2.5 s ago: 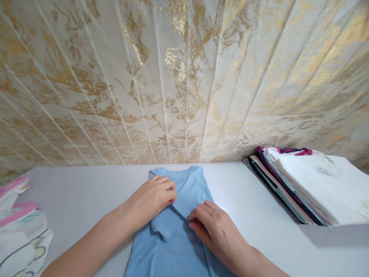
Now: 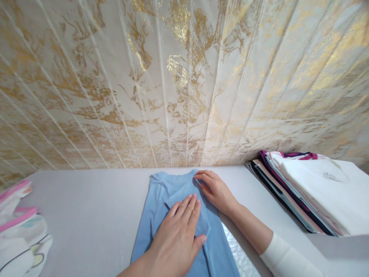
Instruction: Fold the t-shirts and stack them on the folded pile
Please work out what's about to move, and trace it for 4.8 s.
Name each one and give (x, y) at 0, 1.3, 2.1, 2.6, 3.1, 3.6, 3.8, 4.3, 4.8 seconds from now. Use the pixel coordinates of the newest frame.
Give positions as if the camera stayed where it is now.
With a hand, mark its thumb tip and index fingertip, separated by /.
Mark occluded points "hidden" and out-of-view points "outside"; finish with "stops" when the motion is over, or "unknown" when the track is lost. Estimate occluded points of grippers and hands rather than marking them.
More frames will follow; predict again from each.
left hand: (203, 235)/(203, 206) (197, 222)/(202, 221) (204, 235)/(206, 226) (207, 263)/(207, 230) outside/(210, 237) (221, 269)/(210, 232) (220, 262)/(212, 215) outside/(214, 221) (220, 274)/(215, 220)
right hand: (204, 184)/(194, 179) (213, 230)/(200, 214) (214, 229)/(207, 226) (210, 222)/(201, 218) (212, 217)/(197, 208) (207, 177)/(197, 172) (199, 173)/(195, 173) (195, 171)/(195, 173) (195, 180)/(186, 183)

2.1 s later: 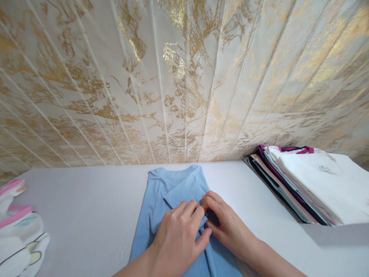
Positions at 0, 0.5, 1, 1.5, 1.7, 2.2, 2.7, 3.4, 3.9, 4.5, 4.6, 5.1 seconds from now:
left hand: (203, 228)/(205, 220) (206, 255)/(206, 223) (215, 269)/(209, 230) (220, 260)/(209, 225) (219, 254)/(211, 209) (219, 269)/(213, 215) (219, 265)/(214, 214) (220, 264)/(212, 213) (148, 170)/(154, 173) (149, 171)/(151, 174) (148, 171)/(150, 174) (151, 170)/(153, 173)
right hand: (213, 223)/(206, 220) (209, 216)/(200, 212) (211, 212)/(196, 203) (206, 172)/(196, 168) (197, 168)/(194, 169) (194, 166)/(194, 168) (193, 175)/(185, 179) (205, 165)/(199, 163) (191, 173)/(184, 168) (159, 209)/(152, 194) (157, 213)/(151, 194) (155, 220)/(150, 196)

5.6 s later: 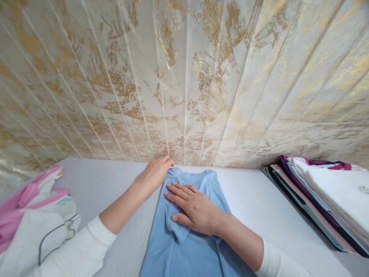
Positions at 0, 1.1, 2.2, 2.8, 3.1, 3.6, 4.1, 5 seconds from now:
light blue t-shirt: (193, 229) (197, 254) (190, 242) (193, 253) (196, 251) (197, 251) (197, 255) (195, 232)
left hand: (168, 167)/(173, 169) outside/(164, 266) (176, 268)/(174, 226) outside/(172, 236) outside/(175, 240) outside/(177, 238) outside/(177, 241) (182, 192)/(178, 177)
right hand: (171, 219)/(164, 196) (184, 223)/(165, 225) (185, 233)/(173, 226) (184, 234)/(172, 226) (182, 228)/(174, 226) (180, 233)/(165, 221) (203, 209)/(178, 198) (204, 198)/(201, 182)

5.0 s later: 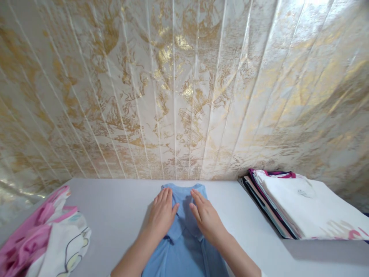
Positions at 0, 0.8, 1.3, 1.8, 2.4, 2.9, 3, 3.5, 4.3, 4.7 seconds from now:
left hand: (175, 204)/(171, 191) (164, 188)/(167, 189) (160, 183)/(165, 183) (162, 185)/(164, 187) (167, 188)/(174, 186) (198, 225)/(204, 207) (198, 226)/(204, 207) (206, 226)/(209, 206) (203, 222)/(202, 202) (185, 206)/(189, 193)
right hand: (191, 207)/(189, 194) (171, 232)/(167, 210) (172, 233)/(166, 212) unknown

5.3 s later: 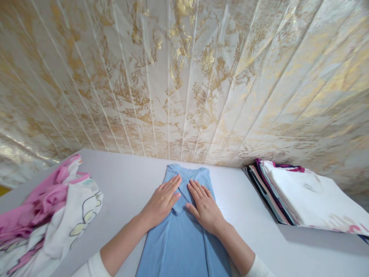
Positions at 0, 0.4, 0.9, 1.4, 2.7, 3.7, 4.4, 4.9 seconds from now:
light blue t-shirt: (184, 222) (185, 236) (185, 231) (183, 248) (184, 275) outside (182, 261) (182, 268)
left hand: (179, 195)/(183, 180) (163, 207)/(178, 200) (163, 208)/(177, 200) (165, 219)/(179, 205) (156, 259)/(167, 232) outside unknown
right hand: (187, 203)/(187, 184) (171, 251)/(158, 252) (161, 268)/outside outside outside (181, 240)/(180, 246) (172, 225)/(170, 227) (208, 250)/(196, 237)

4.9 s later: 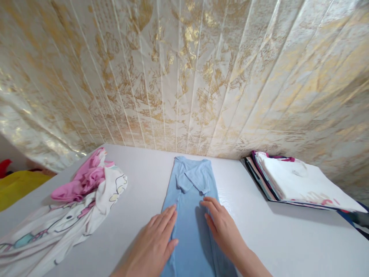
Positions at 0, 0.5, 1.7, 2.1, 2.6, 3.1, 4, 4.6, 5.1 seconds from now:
light blue t-shirt: (191, 214) (195, 207) (195, 207) (195, 207) (194, 208) (197, 214) (192, 188) stops
left hand: (176, 237)/(180, 216) (186, 227)/(187, 200) (183, 229)/(182, 202) (159, 266)/(174, 241) (163, 247)/(171, 246) (174, 222)/(175, 224) (176, 162)/(180, 156) (207, 193)/(209, 181) (210, 202)/(211, 184)
right hand: (209, 212)/(201, 205) (204, 217)/(204, 197) (197, 228)/(200, 207) (215, 266)/(207, 241) (221, 252)/(216, 261) (237, 232)/(215, 224) (212, 167)/(211, 161) (216, 179)/(216, 175) (220, 201)/(216, 196)

